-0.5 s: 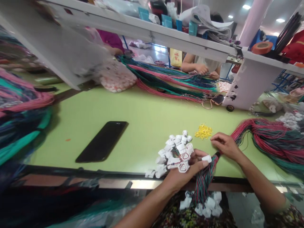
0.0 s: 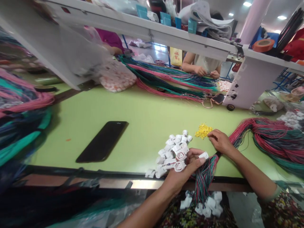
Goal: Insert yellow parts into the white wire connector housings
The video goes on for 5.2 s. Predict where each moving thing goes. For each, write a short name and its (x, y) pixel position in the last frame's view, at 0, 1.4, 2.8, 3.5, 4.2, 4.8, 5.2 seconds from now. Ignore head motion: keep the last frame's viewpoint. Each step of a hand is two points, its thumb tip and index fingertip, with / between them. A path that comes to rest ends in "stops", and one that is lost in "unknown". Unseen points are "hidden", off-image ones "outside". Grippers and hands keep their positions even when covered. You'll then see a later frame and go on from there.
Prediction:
white connector housing: (204, 156) (201, 152) (203, 158) (203, 158) (203, 159) (218, 168) hidden
left hand: (204, 159)/(203, 156) (203, 155)/(200, 152) (203, 162)/(205, 156) (203, 163)/(204, 155) (201, 163)/(203, 156) (200, 160)/(204, 157) (206, 155)/(212, 160)
right hand: (210, 138)/(207, 138) (211, 141)/(209, 144) (209, 157)/(206, 159) (208, 157)/(207, 157) (207, 159)/(208, 156) (217, 175)/(214, 173) (215, 192)/(215, 190)

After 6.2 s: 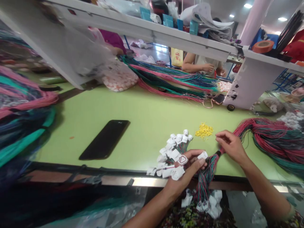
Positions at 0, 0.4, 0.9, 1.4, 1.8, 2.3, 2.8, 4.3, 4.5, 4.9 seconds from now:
small yellow insert: hidden hidden (207, 151) (208, 152) (208, 153) (207, 157) (209, 158) hidden hidden hidden
left hand: (203, 160)/(204, 154) (201, 155)/(200, 151) (203, 157)/(203, 152) (204, 160)/(205, 155) (204, 160)/(204, 153) (204, 163)/(204, 154) (205, 164)/(207, 156) (202, 147)/(206, 151) (208, 154)/(211, 159) (213, 167)/(215, 159)
right hand: (215, 141)/(214, 142) (208, 140)/(206, 141) (208, 152)/(206, 152) (209, 155)/(207, 155) (210, 155)/(207, 154) (208, 160)/(208, 157) (209, 161)/(209, 159) (226, 208)/(221, 212) (215, 188)/(215, 179) (209, 165)/(205, 159)

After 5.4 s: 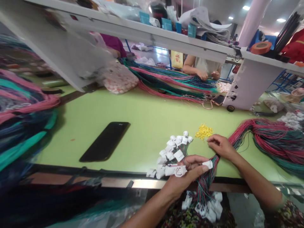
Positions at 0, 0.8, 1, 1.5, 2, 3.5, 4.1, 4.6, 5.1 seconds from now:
white connector housing: (208, 165) (202, 154) (203, 153) (204, 157) (204, 159) hidden hidden hidden hidden
white connector housing: hidden hidden hidden hidden hidden hidden (211, 163) (209, 166) (202, 155)
small yellow insert: hidden (208, 153) (208, 153) (209, 157) (208, 160) hidden hidden hidden hidden
left hand: (209, 168)/(209, 163) (202, 154)/(203, 154) (202, 155)/(203, 154) (206, 162)/(203, 155) (206, 166)/(202, 157) (206, 152)/(210, 155) (211, 167)/(213, 162) (211, 170)/(211, 163) (204, 155)/(203, 155)
right hand: (209, 144)/(208, 145) (209, 154)/(208, 153) (208, 154)/(207, 153) (212, 157)/(208, 157) (212, 161)/(207, 159) (220, 214)/(219, 214) (215, 167)/(212, 165) (206, 142)/(204, 141) (207, 143)/(207, 145)

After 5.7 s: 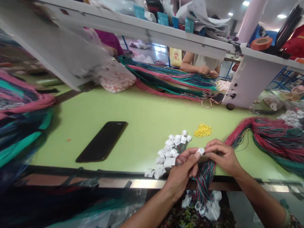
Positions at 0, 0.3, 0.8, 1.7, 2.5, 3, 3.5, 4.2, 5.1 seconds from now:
bundle of colored wires with white connectors: (205, 175) (204, 175) (204, 177) (205, 178) (205, 180) (206, 178) (205, 182) (205, 178) (206, 176)
white connector housing: (200, 152) (201, 153) (203, 157) (204, 160) (205, 174) hidden hidden hidden hidden
white connector housing: hidden hidden hidden hidden hidden hidden (209, 163) (212, 158) (206, 155)
white connector housing: hidden hidden hidden hidden hidden hidden (201, 182) (184, 160) (177, 160)
small yellow insert: hidden (206, 151) (207, 158) hidden hidden hidden hidden hidden hidden
left hand: (200, 152)/(202, 153) (201, 153)/(203, 152) (206, 163)/(202, 154) (206, 166)/(204, 158) (207, 154)/(212, 158) (208, 149)/(212, 151) (213, 170)/(216, 175) (214, 158)/(213, 156) (208, 156)/(206, 155)
right hand: (206, 154)/(205, 154) (207, 152)/(207, 151) (208, 159)/(207, 159) (207, 161)/(209, 157) (220, 197)/(215, 197) (211, 223)/(213, 221) (211, 166)/(208, 160) (215, 153)/(212, 150) (213, 140)/(212, 141)

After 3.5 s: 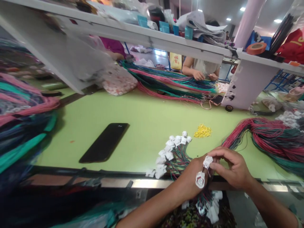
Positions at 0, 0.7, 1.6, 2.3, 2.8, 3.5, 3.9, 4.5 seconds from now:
bundle of colored wires with white connectors: (204, 181) (204, 177) (205, 175) stops
white connector housing: (208, 161) (211, 157) (205, 154) (200, 147) (199, 148) (199, 147) (201, 149) (201, 150)
white connector housing: (200, 181) (184, 159) (177, 160) (174, 157) (172, 156) (173, 156) (174, 159) (174, 163)
left hand: (212, 169)/(215, 173) (213, 157)/(212, 155) (207, 155)/(205, 155) (201, 150)/(200, 150) (201, 150)/(200, 150) (201, 149)/(200, 148) (203, 152)/(202, 148) (203, 155)/(202, 149)
right hand: (210, 165)/(207, 159) (214, 152)/(211, 150) (212, 141)/(211, 142) (206, 145)/(206, 147) (205, 149)/(206, 149) (206, 147)/(203, 147) (207, 147)/(207, 146) (206, 151)/(204, 150)

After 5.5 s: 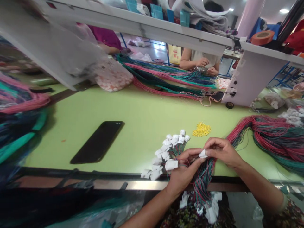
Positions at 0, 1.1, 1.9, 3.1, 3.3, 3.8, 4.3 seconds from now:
bundle of colored wires with white connectors: (203, 176) (203, 182) (205, 179) (205, 178) stops
white connector housing: (171, 165) (196, 152) (198, 148) (204, 159) (203, 156) (200, 156) (200, 155)
left hand: (205, 157)/(205, 151) (216, 163)/(209, 169) (205, 158)/(208, 151) (207, 163)/(204, 158) (205, 161)/(203, 157) (203, 160)/(202, 154) (202, 159)/(201, 155)
right hand: (206, 153)/(206, 150) (199, 169)/(195, 158) (215, 218)/(215, 218) (208, 151)/(207, 154) (214, 138)/(207, 133) (217, 140)/(212, 139) (210, 139)/(209, 140)

